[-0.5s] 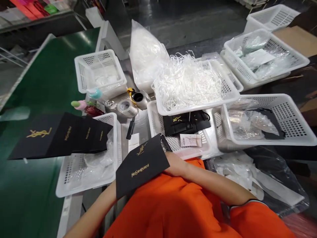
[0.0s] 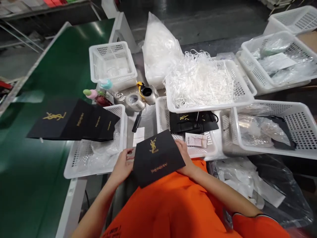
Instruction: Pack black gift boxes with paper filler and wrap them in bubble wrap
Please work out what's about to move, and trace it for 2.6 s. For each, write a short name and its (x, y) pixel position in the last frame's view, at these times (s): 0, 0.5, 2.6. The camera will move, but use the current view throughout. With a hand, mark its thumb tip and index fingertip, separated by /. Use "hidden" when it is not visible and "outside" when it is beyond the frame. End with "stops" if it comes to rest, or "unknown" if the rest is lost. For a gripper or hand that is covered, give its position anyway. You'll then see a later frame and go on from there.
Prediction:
black gift box with gold logo: (158, 157) (160, 152) (23, 111)
left hand: (139, 160)/(137, 152) (142, 144)/(146, 144) outside/(21, 120)
right hand: (168, 157)/(168, 152) (178, 139)/(176, 138) (189, 139)/(189, 138)

